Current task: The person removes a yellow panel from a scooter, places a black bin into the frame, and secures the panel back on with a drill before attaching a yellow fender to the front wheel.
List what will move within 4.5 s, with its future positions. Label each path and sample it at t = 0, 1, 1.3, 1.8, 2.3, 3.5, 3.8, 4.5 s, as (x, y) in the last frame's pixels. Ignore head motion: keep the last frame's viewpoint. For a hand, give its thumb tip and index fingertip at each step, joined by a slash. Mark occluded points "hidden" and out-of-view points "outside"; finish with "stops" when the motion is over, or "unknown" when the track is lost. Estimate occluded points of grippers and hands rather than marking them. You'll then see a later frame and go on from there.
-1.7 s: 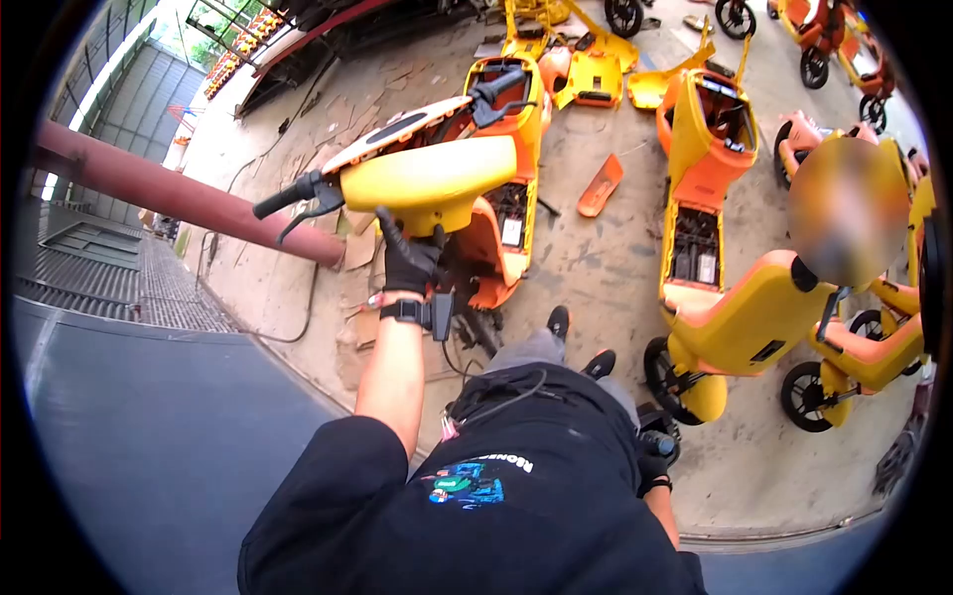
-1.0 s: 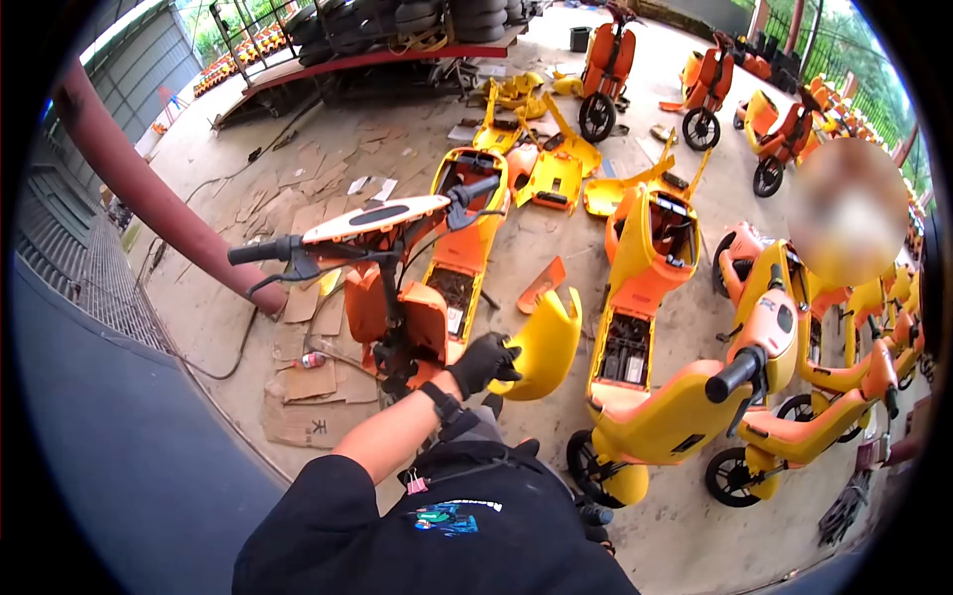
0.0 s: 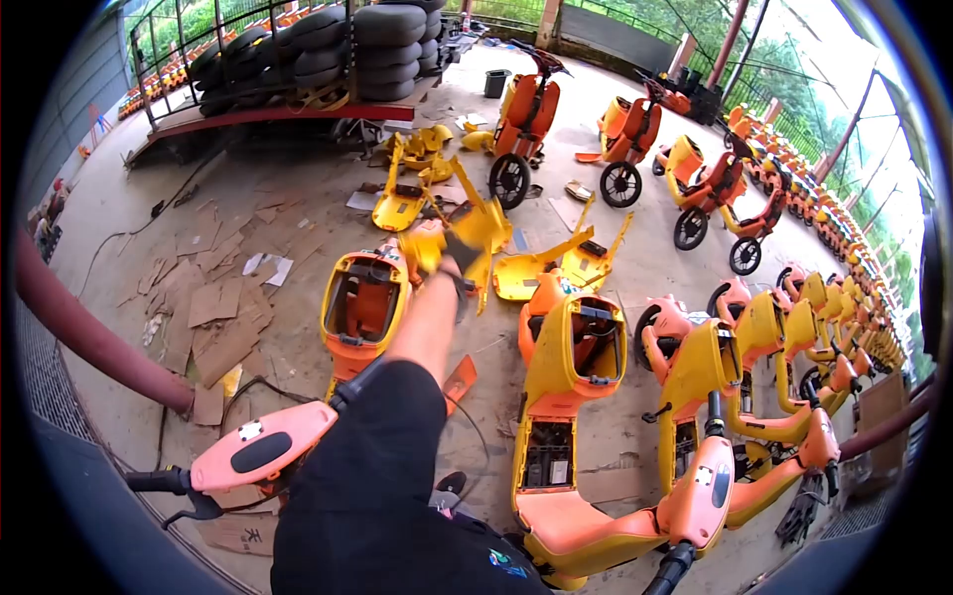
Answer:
left hand: (473, 264)/(460, 247) (517, 498)/(508, 493) (505, 531)/(502, 525) (572, 560)/(579, 540) (621, 541)/(628, 513) (645, 549)/(661, 532) (644, 545)/(660, 527) (630, 529)/(649, 505)
right hand: (546, 510)/(553, 502) (525, 586)/(531, 579) outside outside outside outside outside outside

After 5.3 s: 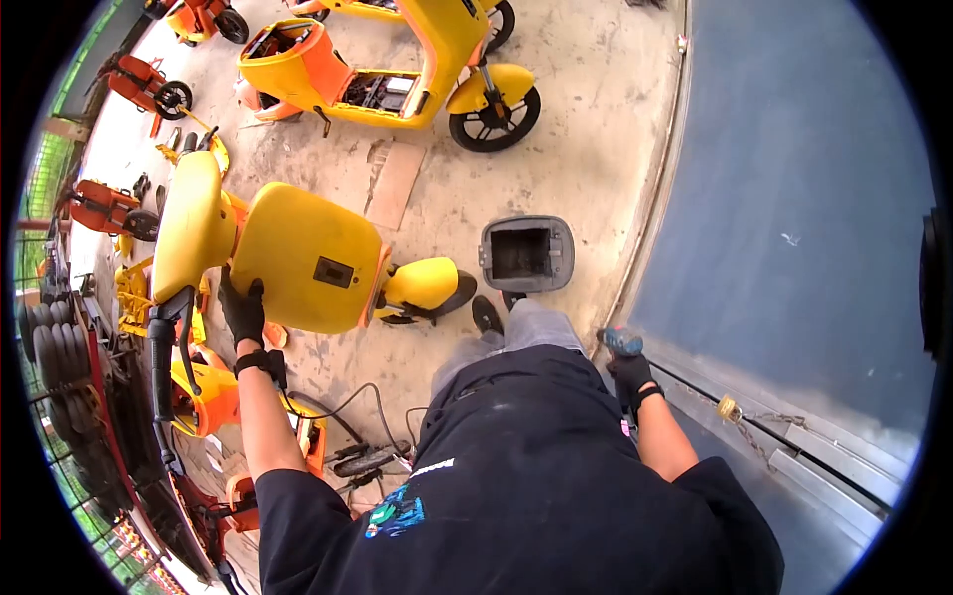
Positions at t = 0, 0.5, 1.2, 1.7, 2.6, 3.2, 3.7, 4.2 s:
black plastic bin: (526, 254) (526, 254) (526, 254) (526, 254) (650, 143) (600, 139) (557, 146) (555, 147)
blue cordless drill: (621, 344) (630, 357) (625, 360) (638, 362) (606, 314) (602, 299) (586, 284) (595, 287)
left hand: (254, 278)/(225, 261) (255, 278)/(223, 260) (252, 280)/(223, 264) (413, 244)/(383, 229) (607, 112)/(600, 125) (559, 138)/(558, 130) (527, 167)/(529, 161) (529, 163)/(527, 166)
right hand: (609, 362)/(612, 362) (614, 375)/(618, 375) (613, 379)/(618, 377) (642, 364)/(644, 364) (616, 285)/(617, 290) (609, 270)/(610, 274) (596, 272)/(608, 267) (588, 242)/(588, 239)

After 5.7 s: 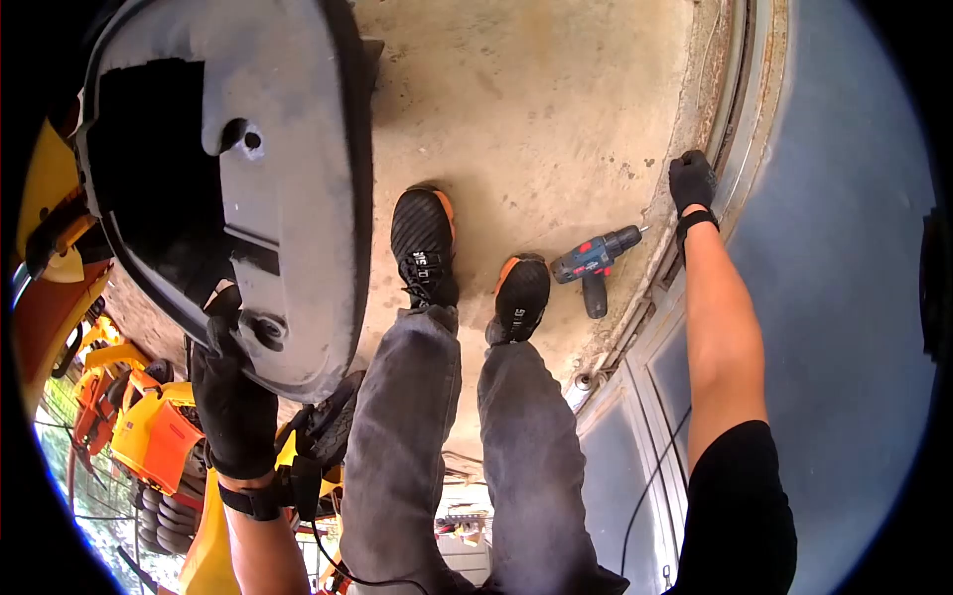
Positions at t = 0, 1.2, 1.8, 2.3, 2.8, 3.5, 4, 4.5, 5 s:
black plastic bin: (223, 178) (93, 437) stops
blue cordless drill: (594, 259) (603, 243) (602, 249) (561, 467) outside outside outside outside outside
left hand: (210, 338)/(229, 291) (265, 431)/(276, 404) (330, 511)/(341, 502) (332, 594)/(335, 585) outside outside stops
right hand: (675, 156)/(684, 151) (578, 267)/(599, 262) (588, 288)/(610, 281) (525, 533)/(543, 521) outside outside outside outside outside

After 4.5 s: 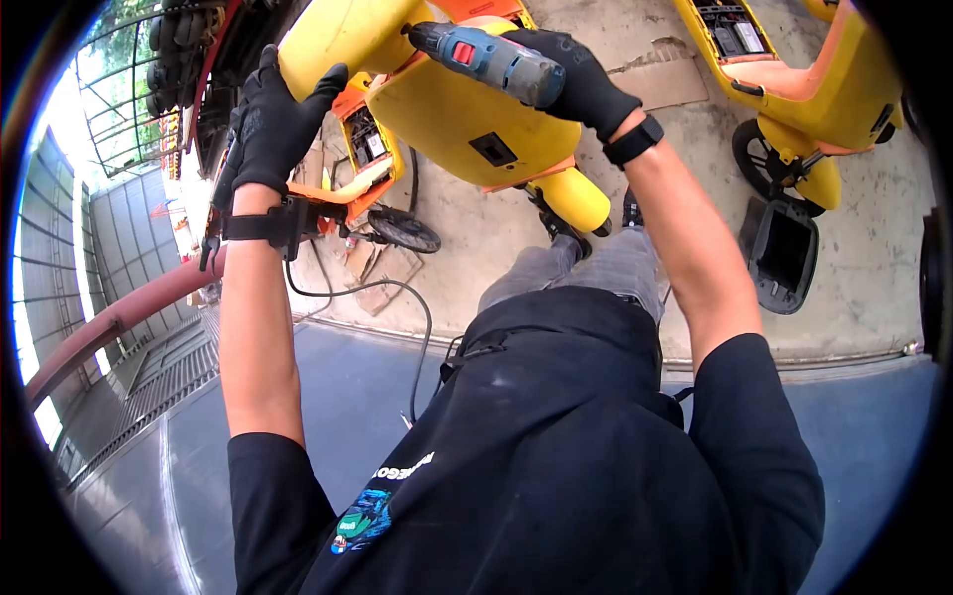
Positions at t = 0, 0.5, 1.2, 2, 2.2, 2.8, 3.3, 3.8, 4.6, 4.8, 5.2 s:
yellow handlebar cover: (347, 33) (347, 33) (347, 33) (347, 33) (347, 33) (347, 33) (347, 33) (347, 33) (362, 1) (375, 4) outside
blue cordless drill: (494, 62) (496, 48) (499, 34) (509, 37) (513, 41) (590, 107) (716, 156) (727, 303) (734, 239) (725, 179) (707, 171)
left hand: (340, 70)/(272, 44) (338, 69)/(273, 43) (340, 69)/(276, 45) (396, 44)/(428, 25) (403, 40)/(429, 19) (475, 60)/(491, 51) (449, 109)/(462, 112) (709, 280)/(715, 267) (381, 39)/(294, 4) (356, 44)/(315, 14) (374, 50)/(318, 4)
right hand: (508, 77)/(493, 47) (485, 90)/(479, 57) (494, 77)/(490, 67) (503, 79)/(497, 63) (507, 85)/(498, 62) (581, 151)/(579, 128) (691, 194)/(694, 170) (707, 313)/(710, 312) (714, 259)/(716, 235) (700, 203)/(705, 194) (679, 194)/(684, 187)

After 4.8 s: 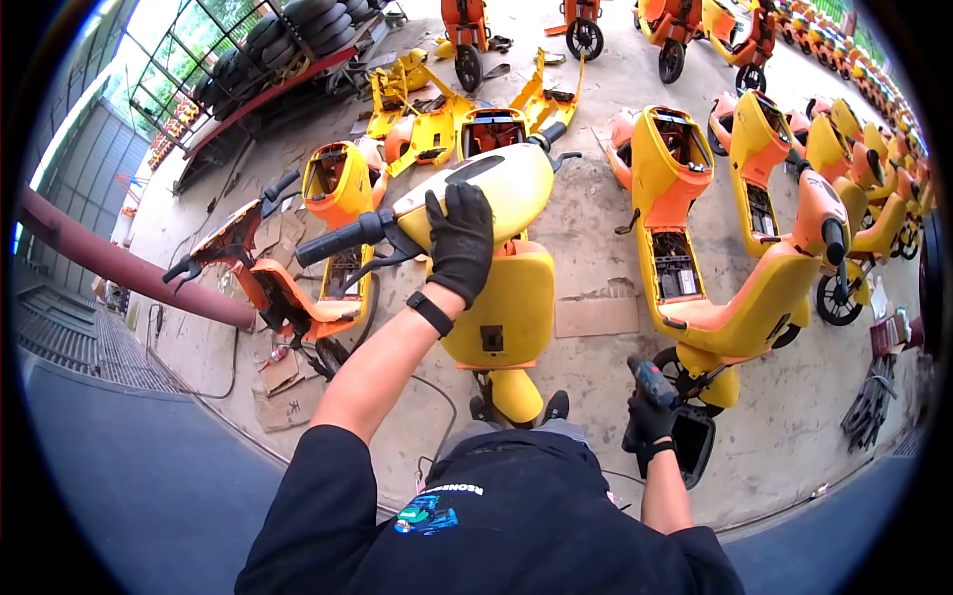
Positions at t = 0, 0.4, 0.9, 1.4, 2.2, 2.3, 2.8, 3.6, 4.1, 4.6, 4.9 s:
yellow handlebar cover: (491, 199) (498, 199) (501, 197) (501, 200) (530, 237) (540, 247) (442, 378) (372, 331) (413, 392) (336, 86) (336, 86)
blue cordless drill: (651, 384) (641, 378) (645, 367) (634, 280) (648, 323) (652, 336) (662, 389) (638, 424) hidden hidden hidden
left hand: (475, 222)/(470, 184) (483, 235)/(480, 182) (484, 243)/(482, 180) (493, 247)/(487, 184) (496, 280)/(508, 216) (498, 294)/(510, 231) (418, 432)/(388, 384) (319, 340)/(339, 331) (373, 368)/(388, 379) (297, 161)/(304, 148) (393, 323)/(400, 322)
right hand: (631, 399)/(634, 394) (619, 392)/(622, 388) (621, 381)/(625, 374) (599, 290)/(602, 279) (616, 331)/(619, 324) (622, 345)/(623, 343) (639, 391)/(638, 393) (608, 434)/(610, 434) (526, 436)/(532, 433) (502, 419)/(510, 413) (501, 431)/(510, 423)

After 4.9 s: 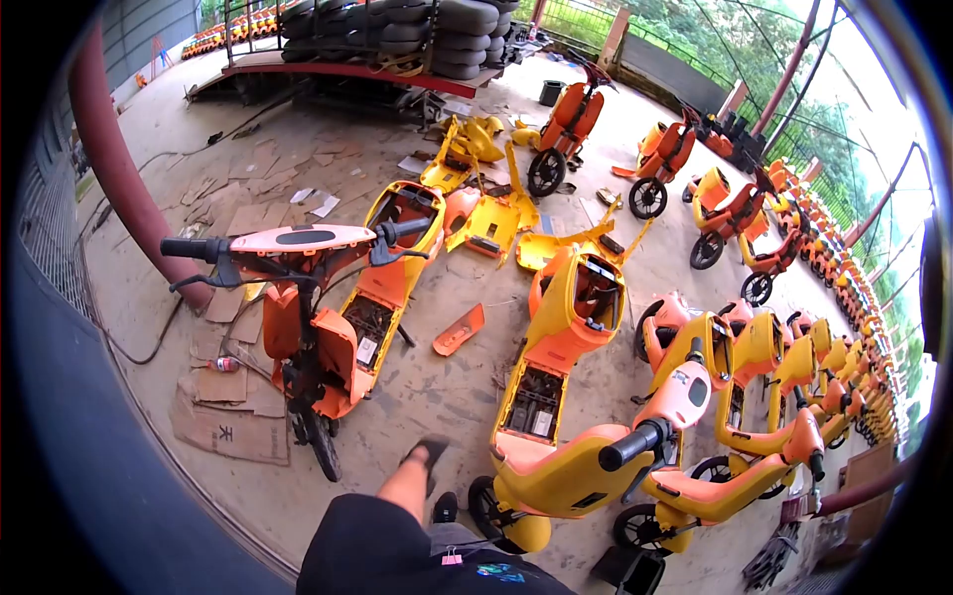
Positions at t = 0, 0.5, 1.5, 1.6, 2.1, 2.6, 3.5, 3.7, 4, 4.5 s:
blue cordless drill: hidden outside outside outside (572, 558) (560, 548) (563, 548) (569, 549) (560, 552) (554, 552)
left hand: (444, 439)/(447, 437) (400, 491)/(400, 490) (602, 462)/(610, 420) (610, 463)/(625, 424) (610, 464)/(626, 425) (610, 465)/(626, 430) (610, 469)/(628, 440) (606, 462)/(625, 436) (611, 464)/(624, 441) (608, 462)/(619, 445)
right hand: (576, 572)/(578, 564) outside outside outside/(561, 594) (561, 555)/(558, 549) (548, 550)/(547, 542) (551, 547)/(549, 542) (550, 552)/(555, 543) (545, 554)/(547, 543) (556, 558)/(551, 547)

